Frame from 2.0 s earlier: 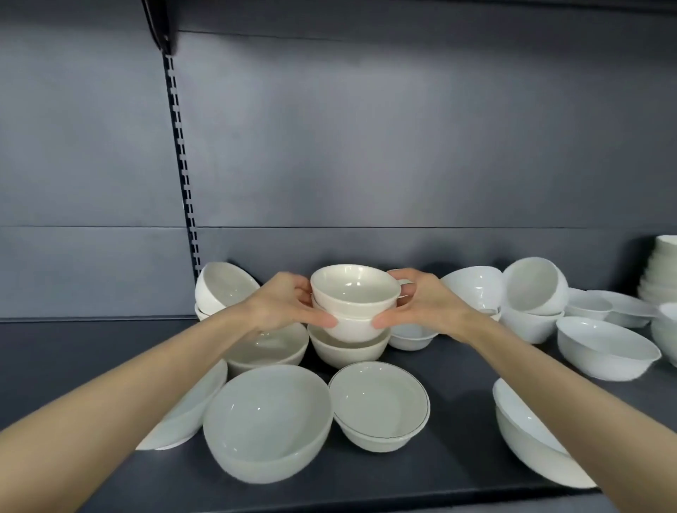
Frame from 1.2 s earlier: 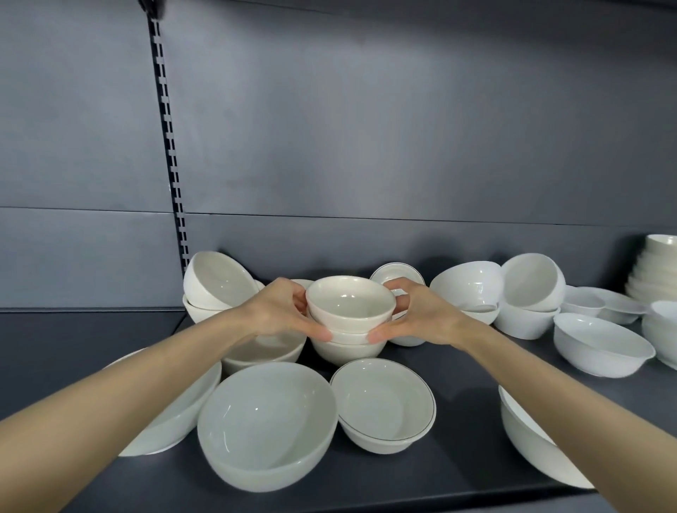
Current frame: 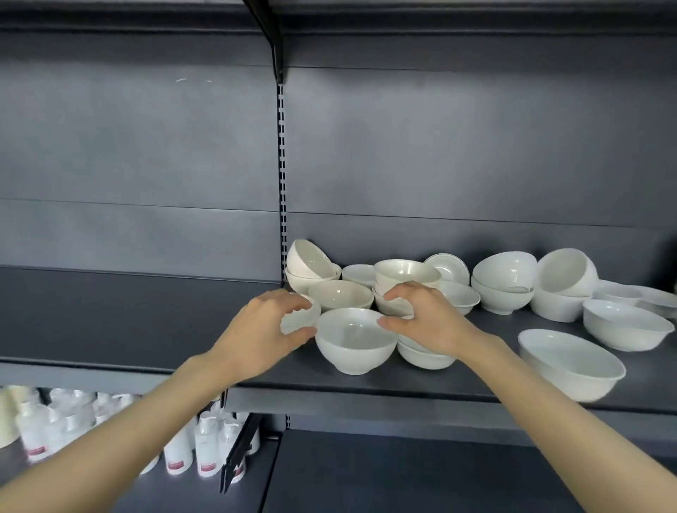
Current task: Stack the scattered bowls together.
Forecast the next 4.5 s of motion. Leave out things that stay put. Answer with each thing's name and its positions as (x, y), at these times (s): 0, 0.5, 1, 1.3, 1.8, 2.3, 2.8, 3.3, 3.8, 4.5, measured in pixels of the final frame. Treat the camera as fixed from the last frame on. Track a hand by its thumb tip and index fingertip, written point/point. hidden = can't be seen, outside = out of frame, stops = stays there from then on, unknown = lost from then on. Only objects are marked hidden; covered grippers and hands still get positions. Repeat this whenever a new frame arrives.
large white bowl: (355, 338) (355, 338) (354, 340) (356, 335) (305, 283) (282, 298) (280, 304) (278, 304) (281, 304) (270, 298)
large white bowl: (301, 314) (301, 314) (301, 314) (301, 314) (301, 314) (301, 314) (279, 338) (277, 337) (279, 338) (270, 329)
left hand: (316, 325)/(312, 302) (335, 372)/(321, 338) (344, 372)/(333, 334) (340, 363)/(331, 337) (298, 318)/(277, 279) (266, 329)/(257, 293) (265, 340)/(252, 306) (266, 340)/(251, 307) (264, 347)/(254, 303) (254, 337)/(247, 299)
right hand: (376, 316)/(380, 293) (371, 346)/(381, 320) (366, 354)/(375, 326) (372, 347)/(377, 312) (322, 303)/(331, 266) (293, 311)/(304, 282) (289, 320)/(298, 290) (289, 319)/(298, 291) (289, 323)/(314, 284) (268, 316)/(302, 286)

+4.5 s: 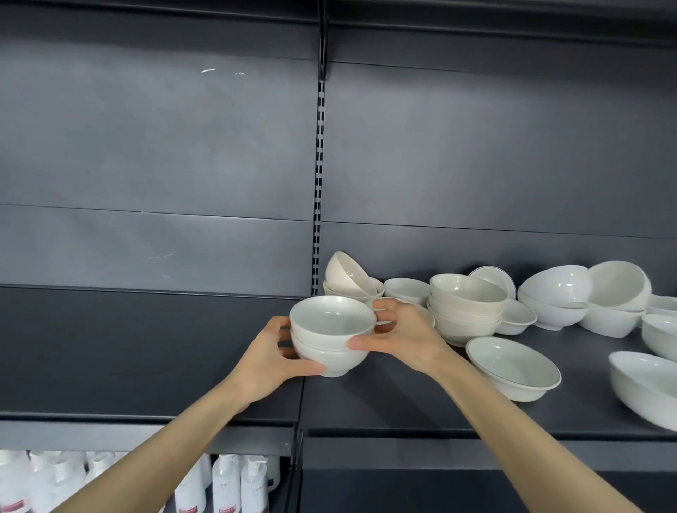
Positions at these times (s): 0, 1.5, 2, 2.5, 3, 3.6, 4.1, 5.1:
cream bowl: (423, 315) (423, 315) (434, 327) (482, 301) (511, 264) (496, 278) (489, 283) (471, 284)
left hand: (321, 370)/(304, 323) (414, 351)/(376, 328) (418, 357)/(391, 327) (461, 322)/(429, 289) (510, 288)/(457, 256) (483, 303)/(449, 278) (485, 305)/(456, 281) (480, 319)/(435, 289)
right hand: (343, 347)/(363, 307) (427, 332)/(423, 318) (428, 330)/(428, 328) (488, 305)/(490, 305) (524, 274)/(522, 268) (515, 288)/(512, 285) (507, 293)/(505, 289) (499, 311)/(487, 270)

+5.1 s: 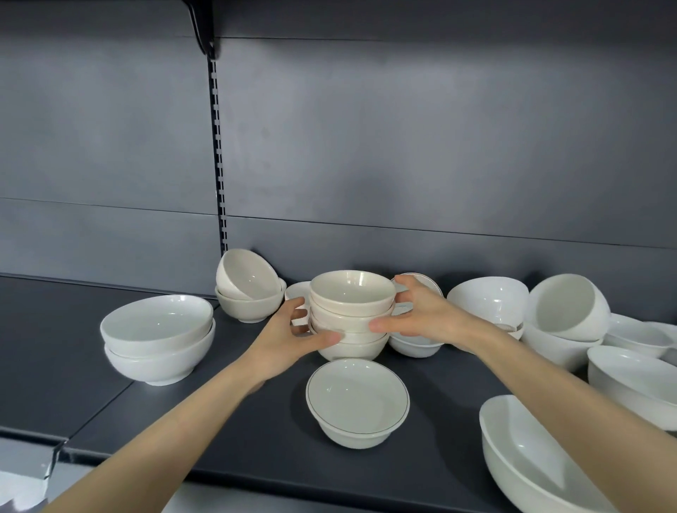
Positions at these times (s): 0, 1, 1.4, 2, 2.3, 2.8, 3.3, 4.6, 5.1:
nested pair of cream bowls: (351, 327) (348, 324) (342, 327) (333, 291) (308, 249) (251, 229) (246, 245) (237, 262) (240, 264)
cream bowl: (351, 350) (349, 347) (342, 350) (334, 319) (308, 276) (240, 248) (231, 260) (225, 274) (228, 275)
cream bowl: (352, 293) (350, 293) (343, 294) (336, 254) (309, 217) (259, 204) (258, 221) (247, 238) (250, 239)
cream bowl: (248, 275) (248, 275) (248, 275) (248, 275) (248, 275) (248, 275) (248, 275) (242, 296) (243, 296)
left hand: (341, 336)/(316, 296) (338, 343)/(328, 301) (331, 348)/(320, 304) (321, 312)/(307, 270) (298, 272)/(282, 236) (240, 247)/(238, 219) (236, 261)/(240, 230) (229, 278)/(232, 248) (227, 278)/(236, 252)
right hand: (366, 329)/(387, 278) (360, 323)/(374, 283) (354, 323)/(366, 283) (354, 286)/(357, 243) (328, 246)/(330, 212) (265, 228)/(278, 198) (260, 245)/(276, 214) (250, 259)/(268, 226) (252, 261)/(271, 228)

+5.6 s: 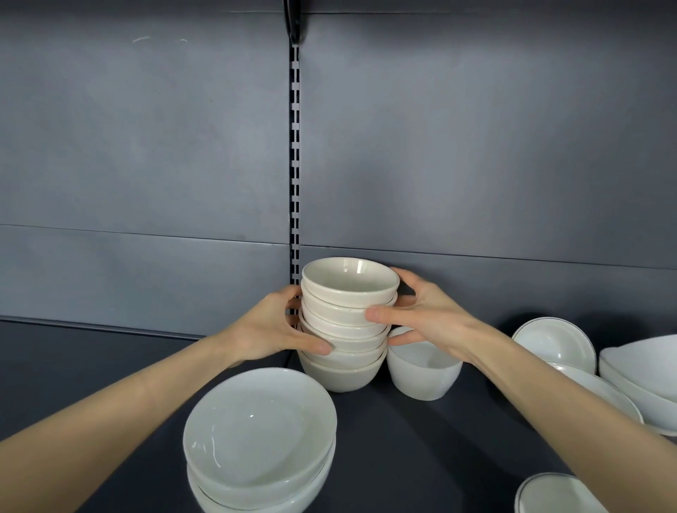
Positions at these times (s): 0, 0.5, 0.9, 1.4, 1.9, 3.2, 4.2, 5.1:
left hand: (331, 353)/(325, 296) (328, 355)/(322, 302) (328, 354)/(319, 296) (328, 352)/(319, 294) (326, 350)/(324, 298) (325, 352)/(317, 301) (402, 297)/(389, 256) outside
right hand: (364, 317)/(373, 268) (361, 316)/(369, 264) (361, 316)/(370, 264) (363, 314)/(369, 276) (365, 321)/(369, 279) (364, 326)/(364, 301) (515, 316)/(510, 271) outside

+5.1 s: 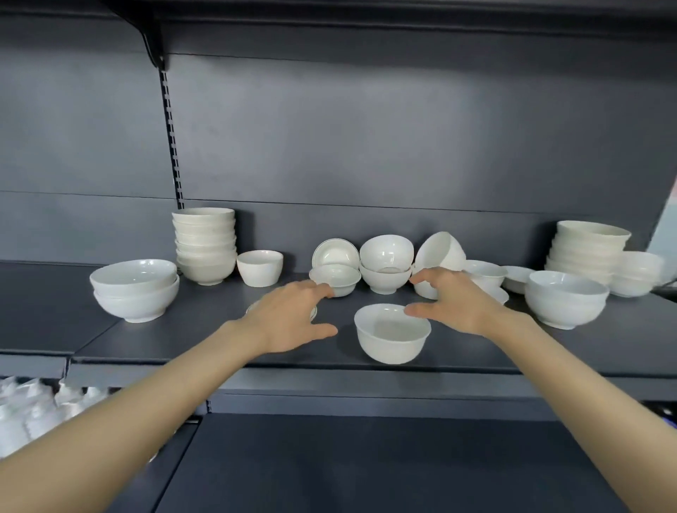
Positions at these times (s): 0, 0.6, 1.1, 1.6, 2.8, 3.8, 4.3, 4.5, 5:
small white flared bowl: (392, 332) (390, 334) (387, 322) (413, 293) (480, 280) (464, 298) (427, 291) stops
small white flared bowl: (494, 294) (494, 294) (494, 294) (494, 294) (494, 294) (476, 325) (437, 316) (432, 315) (430, 316)
left hand: (339, 323)/(336, 288) (375, 361)/(361, 322) (382, 353)/(372, 319) (412, 319)/(402, 289) (473, 298)/(463, 271) (471, 316)/(459, 299) (436, 309)/(417, 289) (430, 312)/(410, 287) (423, 312)/(405, 285)
right hand: (403, 304)/(408, 274) (406, 335)/(417, 300) (409, 328)/(404, 311) (441, 302)/(437, 275) (499, 285)/(501, 267) (493, 302)/(487, 288) (448, 293)/(446, 277) (444, 291)/(443, 276) (443, 295)/(443, 278)

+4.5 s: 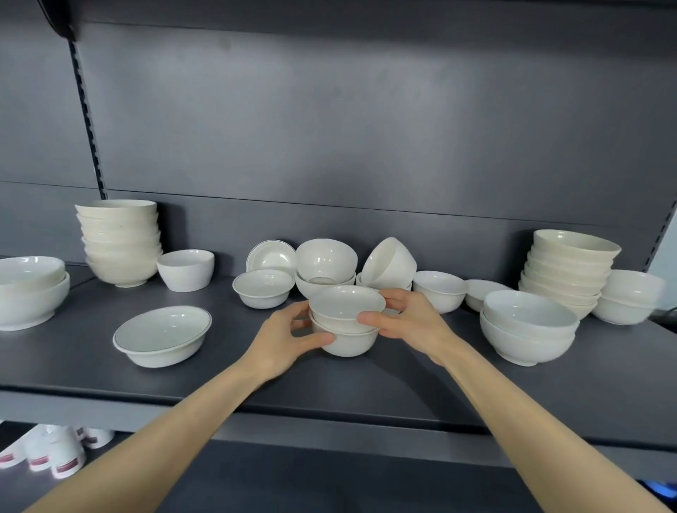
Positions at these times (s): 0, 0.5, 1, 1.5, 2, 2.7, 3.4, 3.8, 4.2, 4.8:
small white flared bowl: (347, 308) (345, 309) (345, 308) (344, 309) (375, 293) (475, 244) (452, 256) (447, 263) stops
small white flared bowl: (346, 341) (343, 341) (342, 341) (339, 343) (371, 328) (478, 272) (458, 281) (453, 285) stops
left hand: (336, 339)/(328, 304) (331, 338)/(324, 301) (331, 333)/(323, 303) (329, 335)/(320, 311) (358, 326)/(353, 292) (466, 269)/(449, 252) (447, 275)/(434, 282) (443, 280)/(432, 283) (447, 287)/(438, 279) (456, 289)/(430, 274)
right hand: (357, 313)/(359, 294) (356, 318)/(359, 297) (356, 315)/(358, 299) (357, 326)/(362, 302) (396, 312)/(400, 285) (502, 258)/(495, 237) (473, 266)/(462, 249) (468, 272)/(457, 257) stops

